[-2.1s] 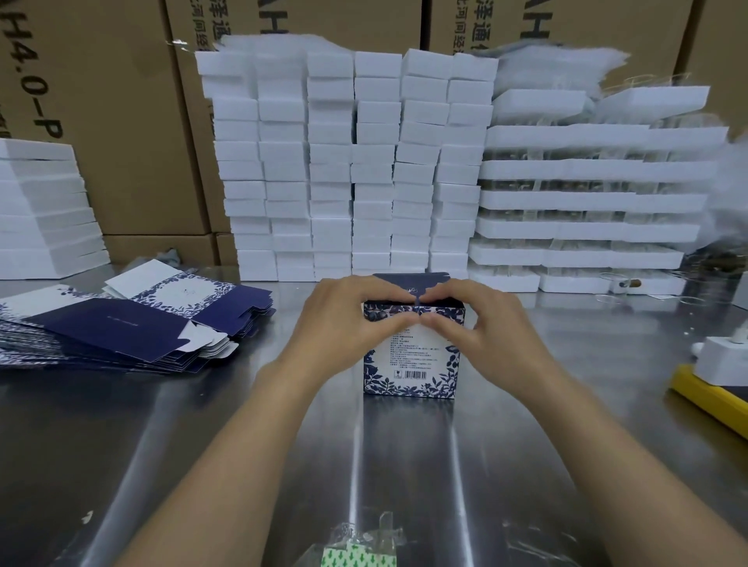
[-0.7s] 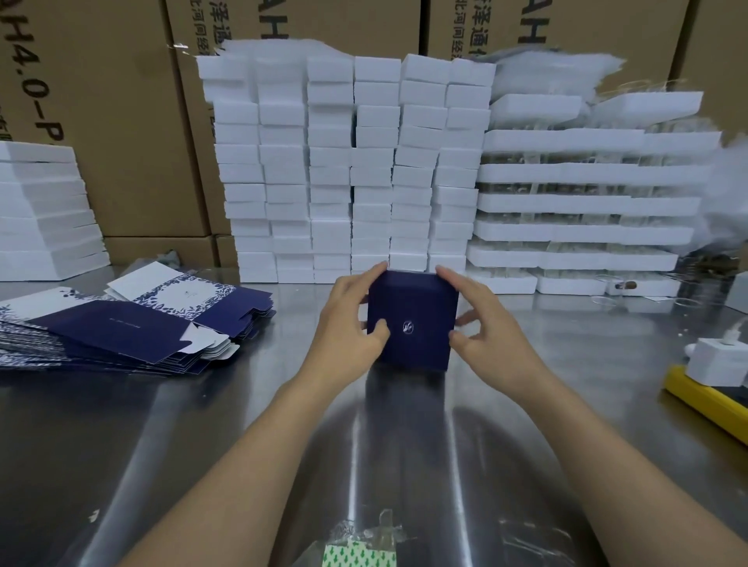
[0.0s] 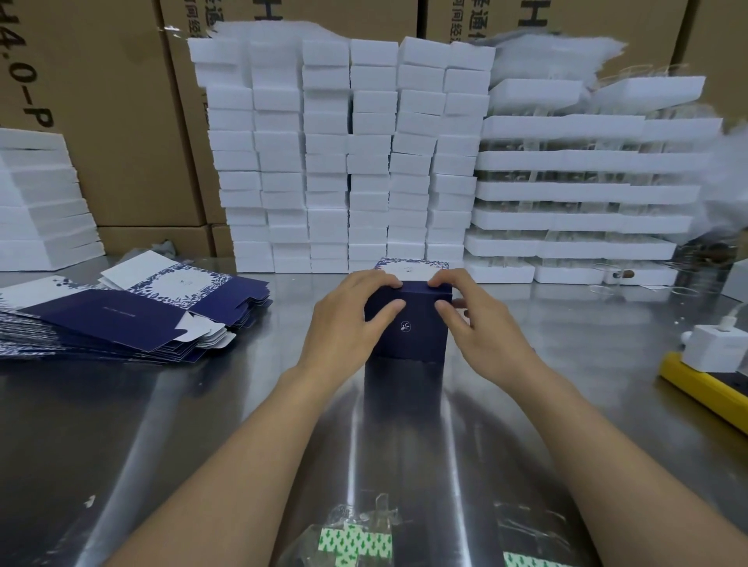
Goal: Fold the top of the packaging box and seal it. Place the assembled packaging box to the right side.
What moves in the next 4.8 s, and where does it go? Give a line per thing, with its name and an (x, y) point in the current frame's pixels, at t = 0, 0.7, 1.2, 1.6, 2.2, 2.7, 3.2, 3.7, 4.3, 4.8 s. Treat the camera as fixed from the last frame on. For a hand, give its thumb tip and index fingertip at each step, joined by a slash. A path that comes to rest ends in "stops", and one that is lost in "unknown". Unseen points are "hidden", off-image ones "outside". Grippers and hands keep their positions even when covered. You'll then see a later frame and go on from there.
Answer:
navy floral packaging box: (408, 311) (409, 311) (409, 314) (405, 313) (375, 294) (400, 305) (431, 261) (440, 247) (465, 244) (465, 244)
navy floral packaging box: (145, 303) (145, 303) (145, 303) (145, 303) (145, 303) (145, 303) (145, 303) (145, 303) (151, 298) (119, 303)
left hand: (396, 300)/(397, 284) (393, 298)/(394, 290) (399, 300)/(388, 272) (392, 298)/(387, 282) (365, 272)/(387, 226) (411, 287)/(407, 283) (399, 302)/(404, 297) (402, 311)/(404, 307) (171, 289)/(110, 260) (69, 307)/(54, 302)
right hand: (440, 303)/(430, 287) (437, 302)/(437, 296) (437, 300)/(440, 282) (433, 306)/(441, 287) (385, 338)/(396, 258) (391, 324)/(426, 274) (439, 272)/(462, 241) (461, 269)/(470, 223) (426, 346)/(429, 336) (426, 346)/(430, 337)

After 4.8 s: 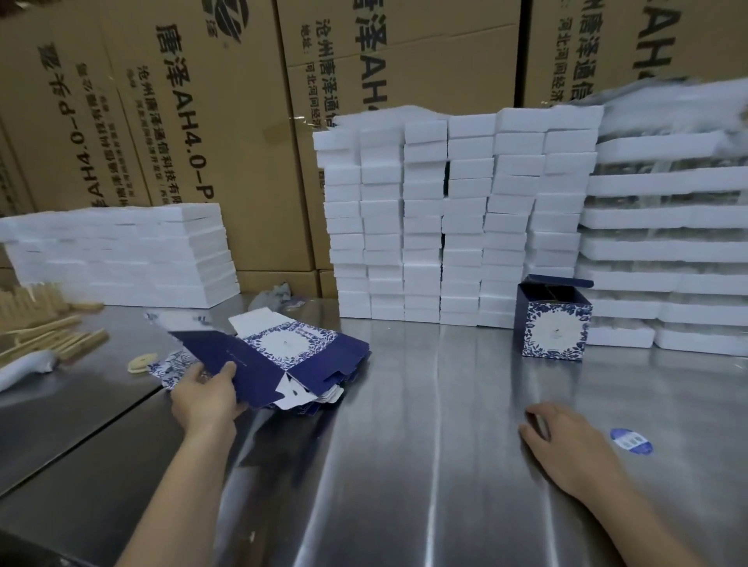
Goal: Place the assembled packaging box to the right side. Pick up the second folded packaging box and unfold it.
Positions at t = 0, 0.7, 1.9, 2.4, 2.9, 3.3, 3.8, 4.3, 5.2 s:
navy floral packaging box: (259, 355) (414, 292) (468, 335) (463, 355) (474, 334) (481, 347) (490, 338) (479, 367) (474, 361)
left hand: (232, 365)/(223, 361) (354, 304)/(351, 288) (431, 337)/(451, 333) (460, 361)/(402, 314) (411, 340)/(419, 339) (420, 351)/(429, 353) (417, 349)/(425, 353) (439, 367)/(437, 359) (434, 356)/(432, 350)
right hand: (521, 425)/(525, 412) (527, 410)/(533, 398) (541, 357)/(512, 357) (502, 386)/(485, 376) (532, 364)/(510, 368) (545, 365)/(521, 372) (562, 357)/(536, 367) (532, 378)/(519, 384) (530, 364)/(529, 354)

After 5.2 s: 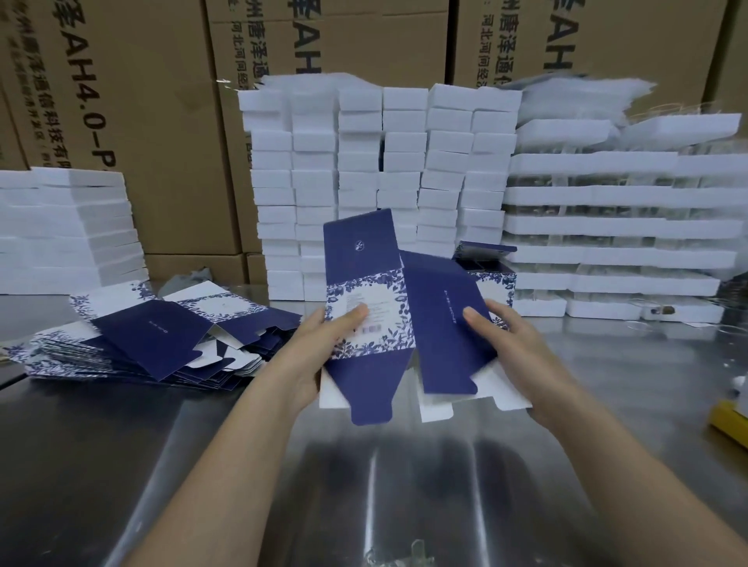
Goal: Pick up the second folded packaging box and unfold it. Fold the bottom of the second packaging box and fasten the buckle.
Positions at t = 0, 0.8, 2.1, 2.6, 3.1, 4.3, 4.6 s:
navy floral packaging box: (410, 317) (427, 315) (435, 306) (441, 304) (456, 280) (454, 248) (443, 246)
left hand: (370, 305)/(367, 306) (359, 285)/(370, 289) (399, 313)/(370, 263) (389, 315)/(379, 268) (415, 319)/(378, 289) (415, 322)/(406, 354) (421, 323)/(412, 355)
right hand: (466, 305)/(464, 299) (469, 305)/(458, 321) (468, 305)/(518, 261) (458, 311)/(452, 328) (477, 326)/(458, 327) (434, 327)/(438, 354) (435, 334)/(439, 354)

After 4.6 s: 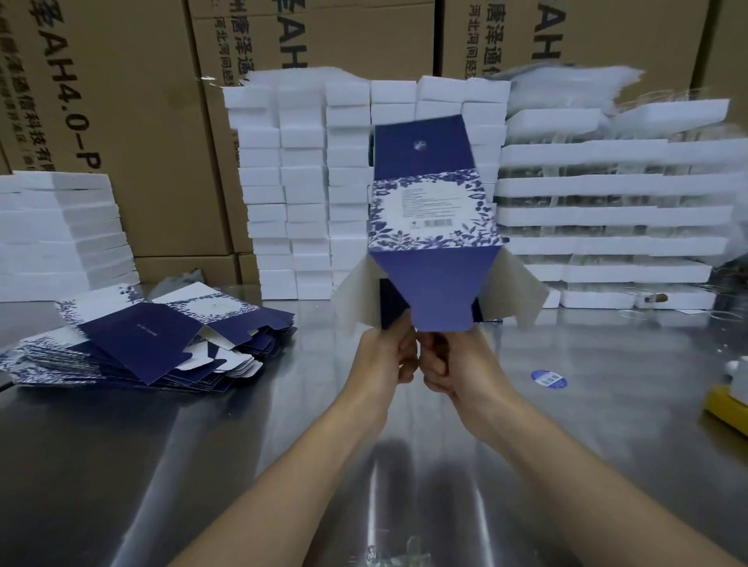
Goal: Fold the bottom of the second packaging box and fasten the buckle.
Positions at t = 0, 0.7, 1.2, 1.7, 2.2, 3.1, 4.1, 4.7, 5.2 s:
navy floral packaging box: (434, 238) (414, 242) (382, 255) (385, 258) (424, 275) (446, 255) (423, 256) (426, 260) (417, 302)
left hand: (413, 318)/(404, 350) (406, 309)/(394, 348) (400, 316)/(393, 346) (387, 322)/(377, 363) (408, 319)/(389, 362) (420, 321)/(416, 349) (410, 317)/(399, 349) (402, 318)/(392, 344) (416, 321)/(357, 261)
right hand: (427, 328)/(432, 348) (432, 327)/(431, 346) (419, 326)/(426, 350) (451, 285)/(434, 332) (470, 304)/(452, 316) (423, 326)/(435, 349) (439, 316)/(449, 342) (457, 314)/(451, 344) (471, 298)/(453, 290)

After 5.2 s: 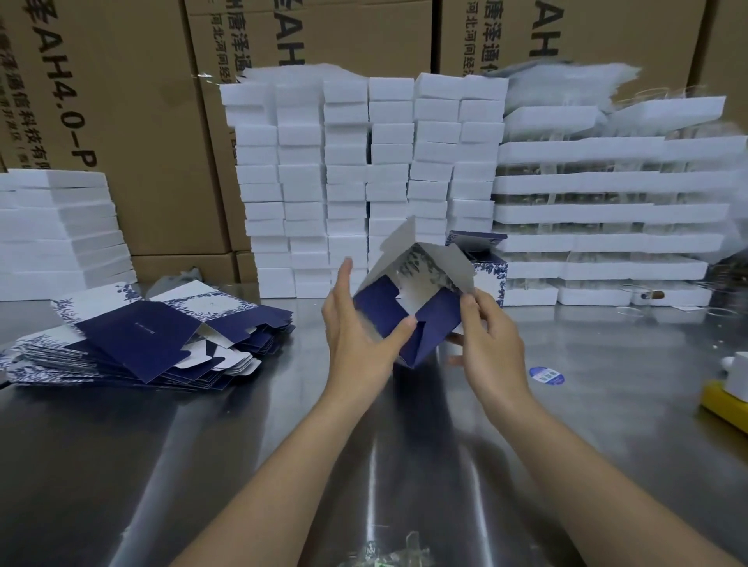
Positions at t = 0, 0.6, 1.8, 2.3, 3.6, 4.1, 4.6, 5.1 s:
navy floral packaging box: (415, 299) (426, 323) (386, 280) (399, 266) (402, 260) (411, 272) (414, 311) (407, 295)
left hand: (414, 318)/(355, 258) (419, 311)/(392, 289) (388, 305)/(387, 315) (377, 312)/(379, 336) (386, 315)/(387, 344) (380, 314)/(392, 344) (403, 335)/(364, 272) (420, 341)/(378, 273)
right hand: (469, 295)/(451, 287) (470, 282)/(455, 302) (423, 325)/(421, 351) (425, 318)/(425, 343) (420, 324)/(421, 345) (434, 310)/(439, 290) (458, 293)/(472, 272) (449, 349)/(432, 284)

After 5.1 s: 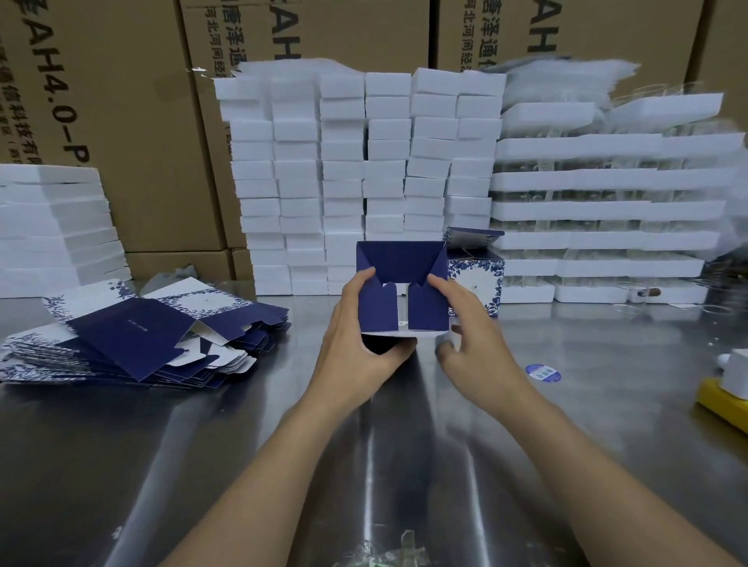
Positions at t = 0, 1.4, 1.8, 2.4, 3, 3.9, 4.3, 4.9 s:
navy floral packaging box: (403, 292) (420, 266) (432, 265) (412, 262) (414, 266) (411, 325) stops
left hand: (417, 338)/(374, 269) (399, 316)/(399, 339) (399, 323)/(399, 342) (407, 321)/(398, 350) (383, 329)/(384, 345) (385, 319)/(375, 291) (368, 323)/(368, 290) (391, 312)/(368, 290)
right hand: (446, 346)/(429, 281) (441, 308)/(433, 334) (407, 324)/(412, 348) (429, 330)/(432, 345) (441, 332)/(438, 344) (431, 324)/(433, 329) (446, 324)/(451, 338) (429, 316)/(440, 326)

